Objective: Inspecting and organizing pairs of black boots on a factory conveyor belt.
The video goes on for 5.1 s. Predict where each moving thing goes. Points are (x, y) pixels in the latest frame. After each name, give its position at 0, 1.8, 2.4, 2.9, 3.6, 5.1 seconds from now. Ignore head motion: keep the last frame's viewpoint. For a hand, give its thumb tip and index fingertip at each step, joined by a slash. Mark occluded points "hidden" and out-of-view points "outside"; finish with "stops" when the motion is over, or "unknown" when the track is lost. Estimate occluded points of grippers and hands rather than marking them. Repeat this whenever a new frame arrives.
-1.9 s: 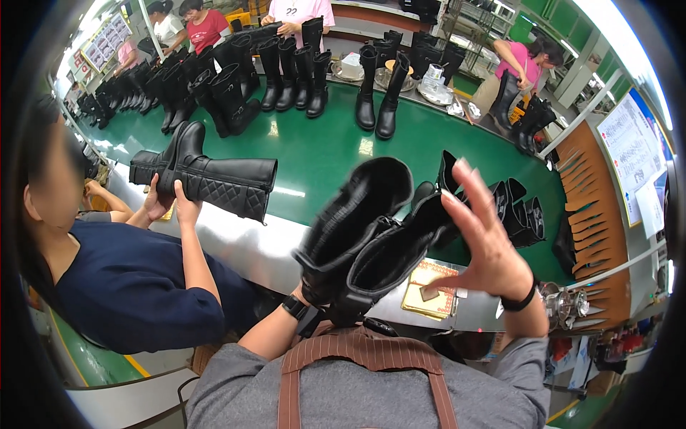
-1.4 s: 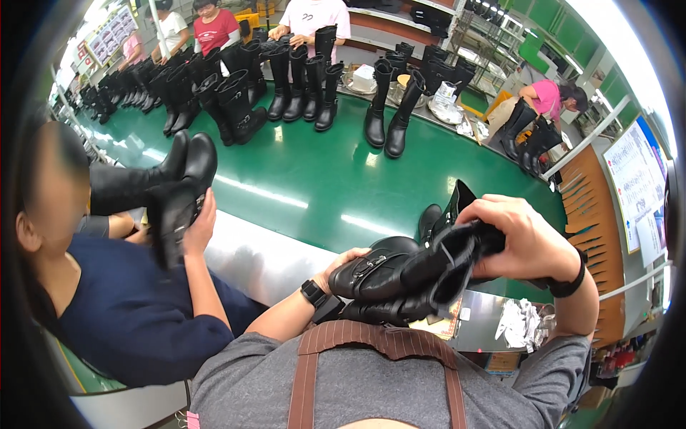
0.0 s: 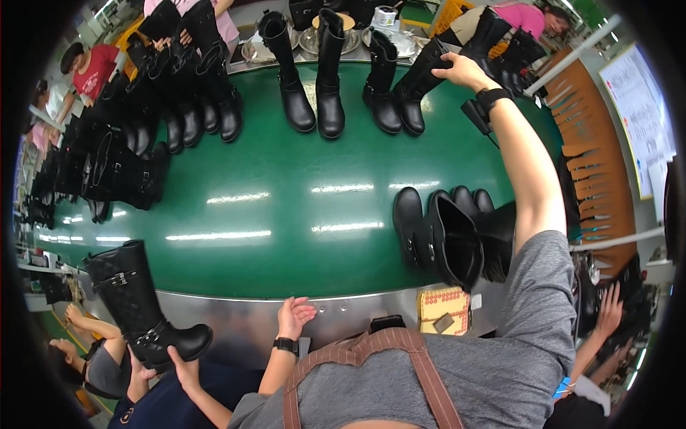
pair of black buckled boots: (403, 86) (377, 79) stops
black buckled boot: (488, 231) (484, 216) (484, 214) (485, 209) (481, 210) (478, 206)
left hand: (289, 297)/(304, 299) (305, 321)/(313, 319) (307, 326)/(314, 322) stops
right hand: (433, 73)/(444, 57) (452, 258)/(466, 239) (459, 259)/(473, 238) (463, 258)/(478, 236) (461, 257)/(476, 237) (458, 261)/(477, 237)

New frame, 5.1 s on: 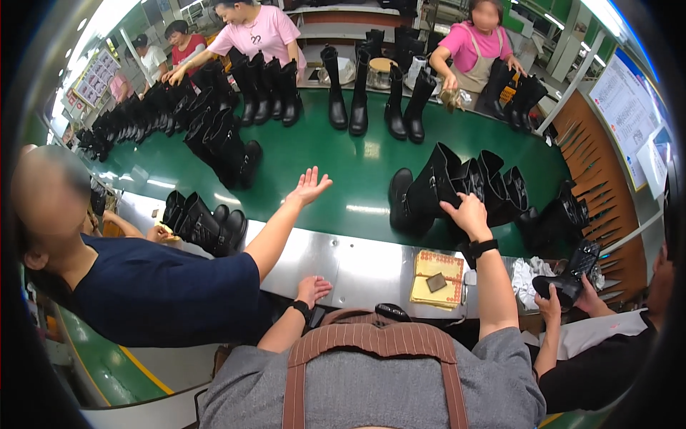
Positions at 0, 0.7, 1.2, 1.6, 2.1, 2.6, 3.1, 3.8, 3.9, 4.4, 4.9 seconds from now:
black buckled boot: (426, 191) (421, 191) (421, 194) (420, 193) (417, 193) (417, 190) (414, 190) (358, 252) (364, 257) (322, 246) (317, 261)
black buckled boot: (465, 182) (463, 183) (463, 182) (463, 178) (463, 179) (462, 178) (456, 174) (409, 237) (410, 239) (420, 241) (420, 251)
left hand: (314, 276)/(321, 279) (316, 277)/(323, 279) (336, 268)/(337, 268) (375, 239)/(377, 233) (321, 272)/(329, 275) (319, 278)/(326, 280) (323, 278)/(329, 281) (374, 281)/(352, 238) (364, 279)/(345, 247) (333, 273)/(328, 266) (325, 292)/(302, 269)
right hand: (441, 205)/(459, 194) (443, 205)/(460, 192) (441, 204)/(460, 191) (439, 204)/(457, 190) (437, 204)/(455, 190) (436, 206)/(454, 191) (430, 198)/(446, 188) (370, 278)/(371, 250) (383, 279)/(367, 238) (418, 271)/(407, 253) (388, 304)/(375, 281)

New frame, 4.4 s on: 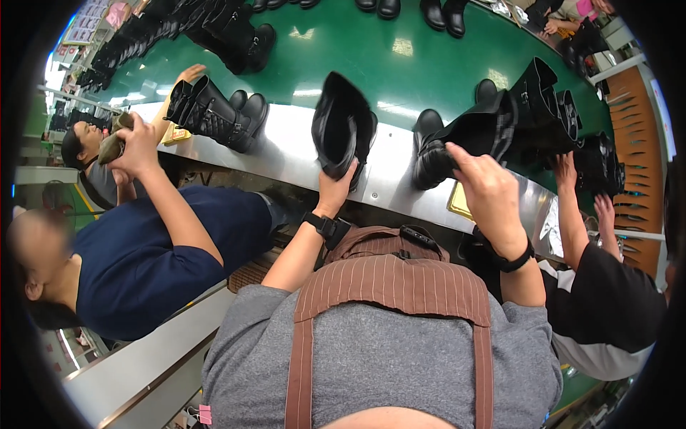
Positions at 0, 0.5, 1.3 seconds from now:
black buckled boot: (345, 131) (337, 143) (337, 143)
left hand: (355, 163)/(349, 155) (344, 184)/(316, 151) (325, 168)/(285, 153)
right hand: (462, 174)/(454, 148) (424, 209)/(412, 176) (380, 158)/(375, 140)

